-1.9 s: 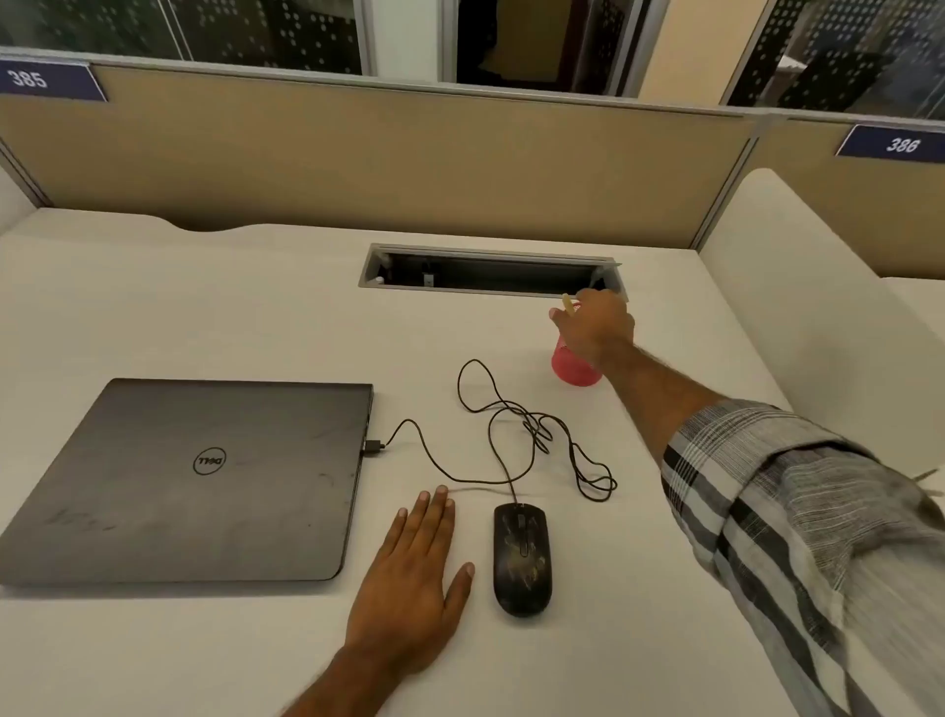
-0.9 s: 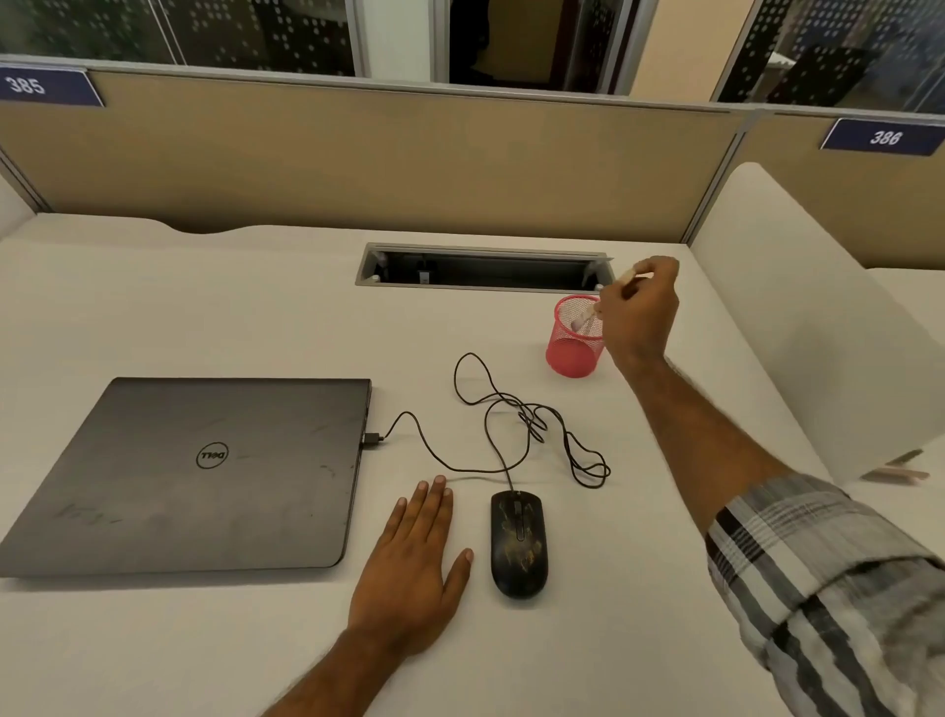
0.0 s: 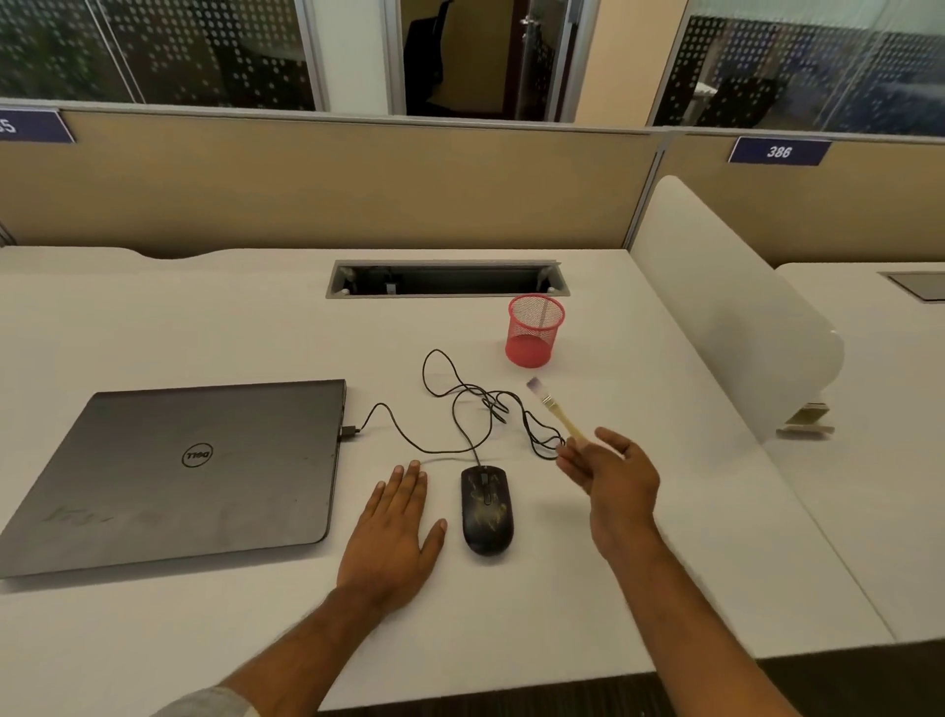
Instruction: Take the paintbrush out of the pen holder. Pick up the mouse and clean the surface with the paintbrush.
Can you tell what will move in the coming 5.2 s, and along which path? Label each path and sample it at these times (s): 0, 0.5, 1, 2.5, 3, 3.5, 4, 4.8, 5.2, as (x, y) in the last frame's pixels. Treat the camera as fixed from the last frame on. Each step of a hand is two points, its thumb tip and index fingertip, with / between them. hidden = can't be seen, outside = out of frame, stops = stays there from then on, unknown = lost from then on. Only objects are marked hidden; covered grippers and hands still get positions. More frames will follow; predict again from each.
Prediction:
wooden-handled paintbrush: (563, 415) (547, 452) (525, 464) (535, 671) outside outside outside outside outside
black wired computer mouse: (486, 510) (486, 510) (489, 518) outside outside outside outside outside outside
left hand: (440, 516)/(416, 463) (482, 556)/(446, 458) (501, 570)/(469, 474) outside/(373, 658) outside/(366, 685) outside/(358, 670) outside/(355, 674) outside/(356, 676) outside/(363, 676)
right hand: (579, 444)/(595, 435) (560, 489)/(552, 485) (542, 501)/(534, 494) (574, 680)/(563, 667) outside outside outside outside outside

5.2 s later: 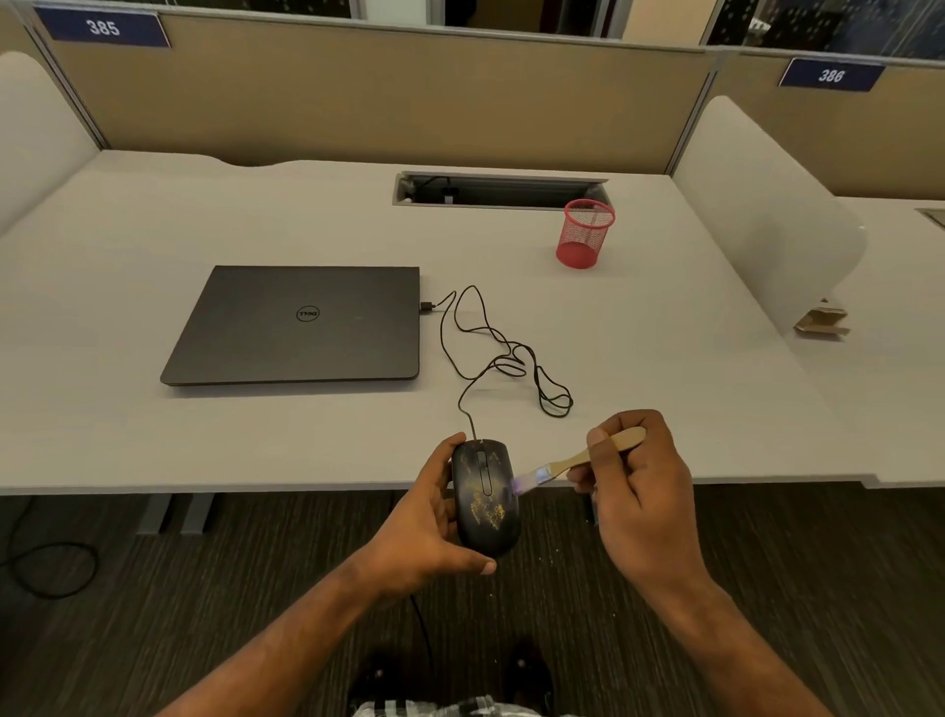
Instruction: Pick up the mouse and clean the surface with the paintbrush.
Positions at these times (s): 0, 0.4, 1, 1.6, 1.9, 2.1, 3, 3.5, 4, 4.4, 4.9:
wooden-handled paintbrush: (577, 460) (572, 459) (560, 463) (576, 448) (570, 452) (566, 439) (562, 430) (548, 425) (554, 414) (542, 419) (541, 410)
black wired computer mouse: (486, 498) (487, 503) (489, 506) (490, 506) (492, 510) (494, 512) (493, 513) (490, 510) (489, 512) (495, 516) (499, 522)
left hand: (486, 575)/(469, 438) (485, 580)/(472, 444) (491, 585)/(475, 444) (490, 584)/(478, 444) (492, 589)/(481, 449) (495, 590)/(484, 450) (495, 590)/(484, 451) (493, 589)/(480, 447) (492, 591)/(480, 446) (497, 593)/(486, 449) (504, 597)/(495, 452)
right hand: (597, 435)/(591, 438) (591, 432)/(585, 434) (573, 433)/(574, 436) (593, 419)/(590, 424) (585, 422)/(583, 427) (584, 410)/(582, 415) (580, 401)/(579, 406) (564, 392)/(564, 396) (568, 383)/(568, 388) (556, 386)/(556, 390) (554, 381)/(554, 385)

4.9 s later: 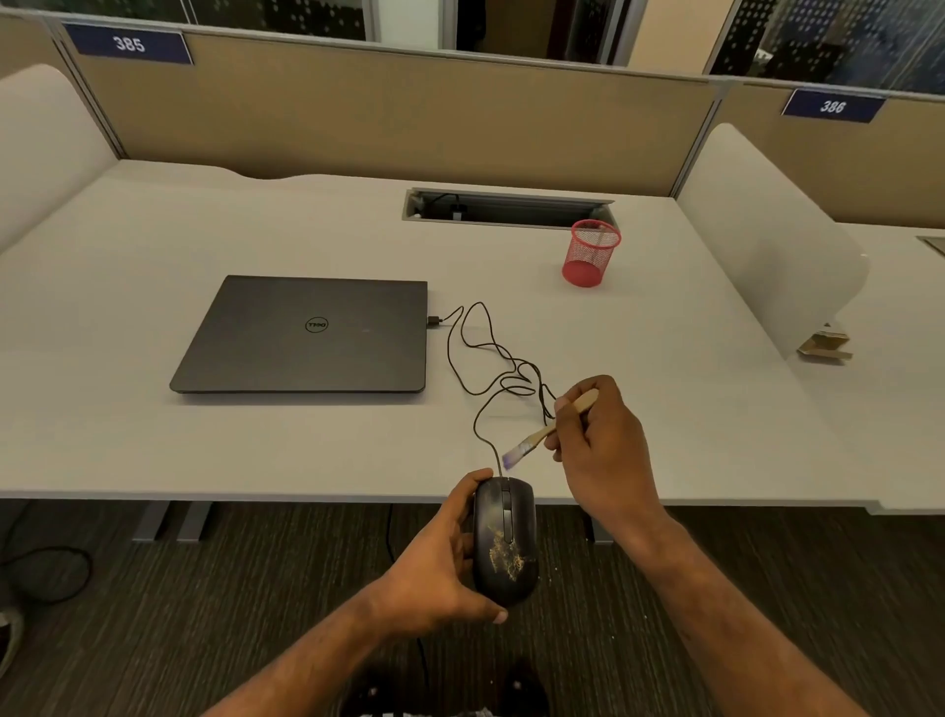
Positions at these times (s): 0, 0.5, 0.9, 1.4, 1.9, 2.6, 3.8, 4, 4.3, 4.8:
wooden-handled paintbrush: (549, 429) (541, 436) (551, 447) (569, 462) (576, 472) (580, 493) (592, 432) (563, 445) stops
black wired computer mouse: (505, 540) (505, 541) (503, 535) (495, 517) (493, 503) (492, 489) (500, 491) stops
left hand: (508, 617)/(502, 469) (509, 618)/(506, 472) (504, 611)/(496, 468) (493, 594)/(485, 455) (492, 579)/(483, 442) (497, 566)/(483, 431) (495, 572)/(480, 429) (505, 574)/(486, 434) (503, 537)/(505, 446) (478, 476)/(499, 444)
right hand: (562, 400)/(562, 404) (552, 400)/(557, 399) (560, 412)/(563, 412) (579, 429)/(581, 431) (589, 438)/(588, 441) (591, 466)/(591, 467) (610, 435)/(591, 420) (573, 452)/(555, 437) (568, 457)/(548, 443) (572, 455)/(552, 435)

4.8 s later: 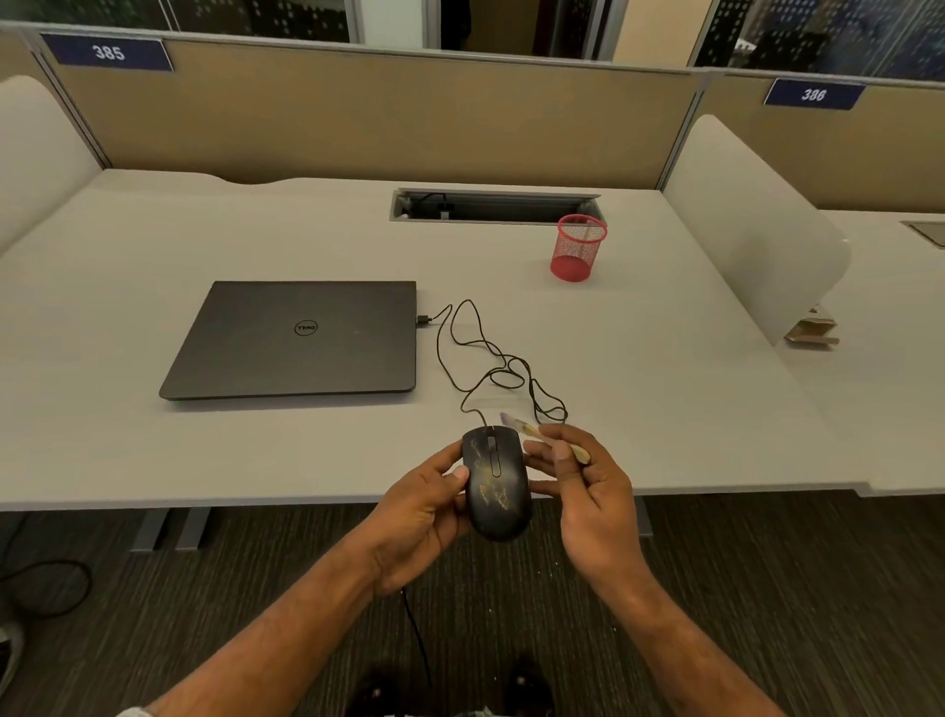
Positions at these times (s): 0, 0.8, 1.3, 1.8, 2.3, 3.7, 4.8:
wooden-handled paintbrush: (545, 439) (558, 457) (552, 466) (548, 457) (537, 460) (541, 488) (538, 475)
black wired computer mouse: (496, 483) (480, 464) (480, 463) (480, 464) (480, 460) stops
left hand: (468, 471)/(488, 439) (452, 458)/(473, 446) (451, 455)/(471, 445) (454, 454)/(476, 444) (452, 452)/(474, 445) (445, 442)/(466, 439) (450, 449)/(470, 441)
right hand: (559, 446)/(539, 428) (583, 447)/(559, 444) (569, 458)/(547, 455) (566, 455)/(543, 447) (552, 457)/(532, 453) (563, 476)/(539, 473) (557, 466)/(535, 466)

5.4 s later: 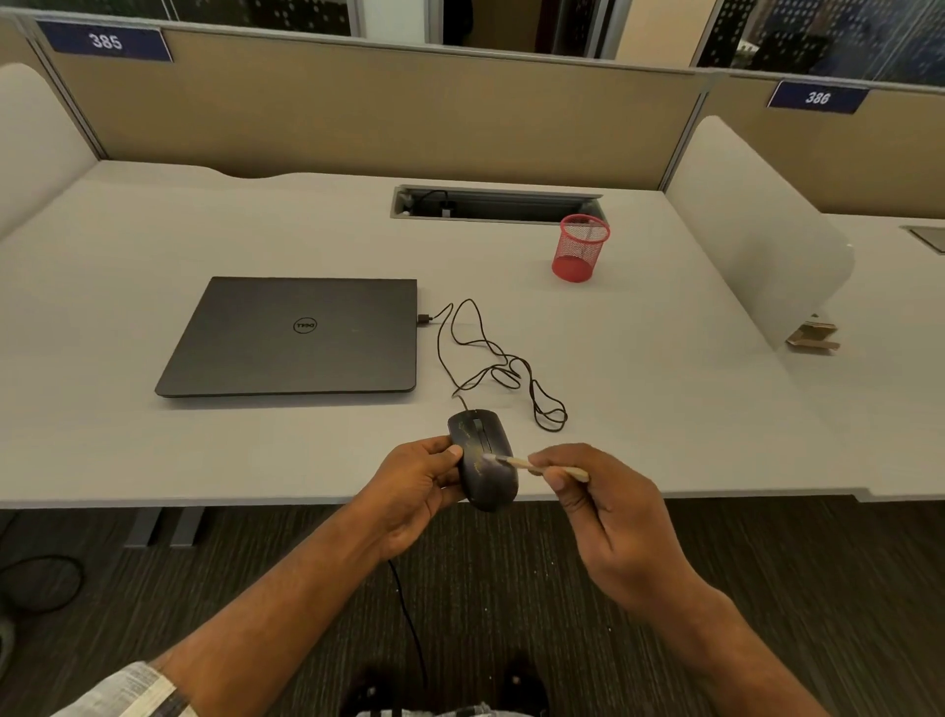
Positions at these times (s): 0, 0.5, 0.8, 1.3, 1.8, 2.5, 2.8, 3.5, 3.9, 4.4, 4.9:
wooden-handled paintbrush: (534, 466) (529, 463) (517, 505) (521, 506) (523, 511) (543, 463) (537, 498) (547, 485) (532, 495) (539, 476) (545, 468)
black wired computer mouse: (483, 460) (487, 463) (486, 462) (485, 458) (486, 459) (485, 461) (487, 466) (489, 478) (490, 471) (487, 463) (483, 459)
right hand: (552, 470)/(529, 457) (544, 468)/(523, 453) (528, 494)/(506, 491) (532, 499)/(512, 494) (538, 503)/(515, 497) (566, 469)/(543, 455) (555, 482)/(533, 487) (563, 463)/(543, 473) (550, 486)/(528, 486) (562, 483)/(540, 467) (568, 483)/(546, 460)

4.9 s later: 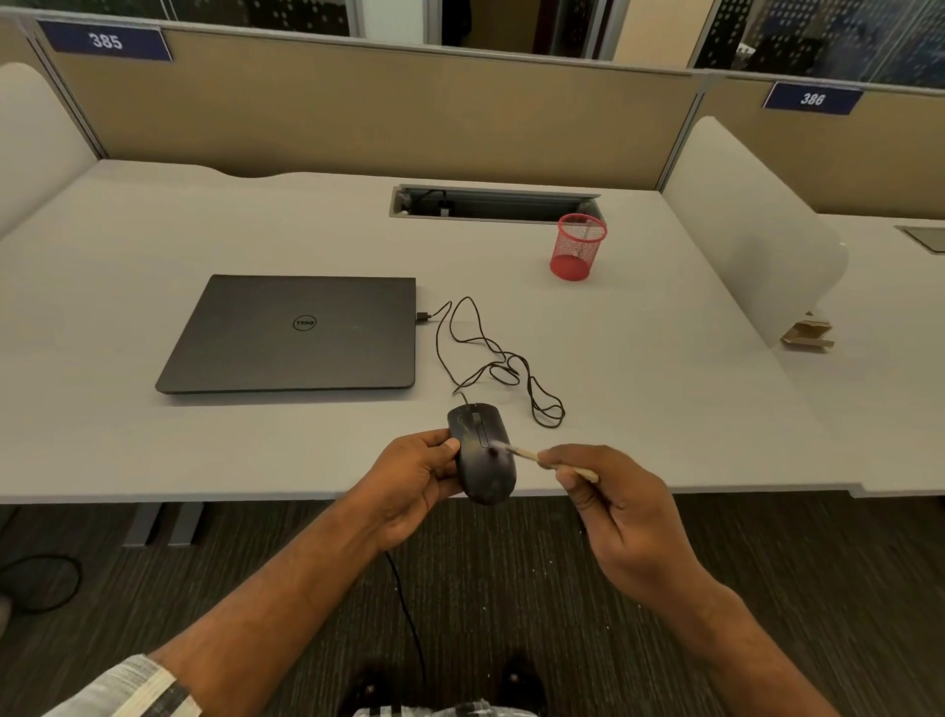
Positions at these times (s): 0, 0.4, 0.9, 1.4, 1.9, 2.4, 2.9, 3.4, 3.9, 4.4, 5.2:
wooden-handled paintbrush: (542, 460) (540, 495) (516, 492) (533, 474) (540, 472) (532, 508) (542, 479) (559, 464) (581, 444) (545, 417) (547, 427)
black wired computer mouse: (481, 454) (477, 452) (477, 445) (478, 444) (476, 441) (476, 437) (476, 435) (478, 440) (480, 443) (498, 461) (507, 467)
left hand: (454, 445)/(475, 438) (449, 444)/(469, 438) (449, 437)/(471, 430) (450, 438)/(472, 430) (448, 433)/(469, 427) (448, 431)/(468, 425) (448, 430)/(468, 423) (450, 433)/(471, 426) (452, 436)/(473, 429) (473, 450)/(473, 414) (522, 536)/(486, 411)
right hand: (565, 474)/(543, 452) (559, 491)/(536, 479) (539, 505)/(515, 481) (558, 489)/(532, 466) (566, 484)/(541, 463) (551, 506)/(526, 495) (572, 494)/(542, 473) (588, 480)/(559, 458) (607, 457)/(584, 439) (554, 433)/(538, 412) (550, 449)/(536, 418)

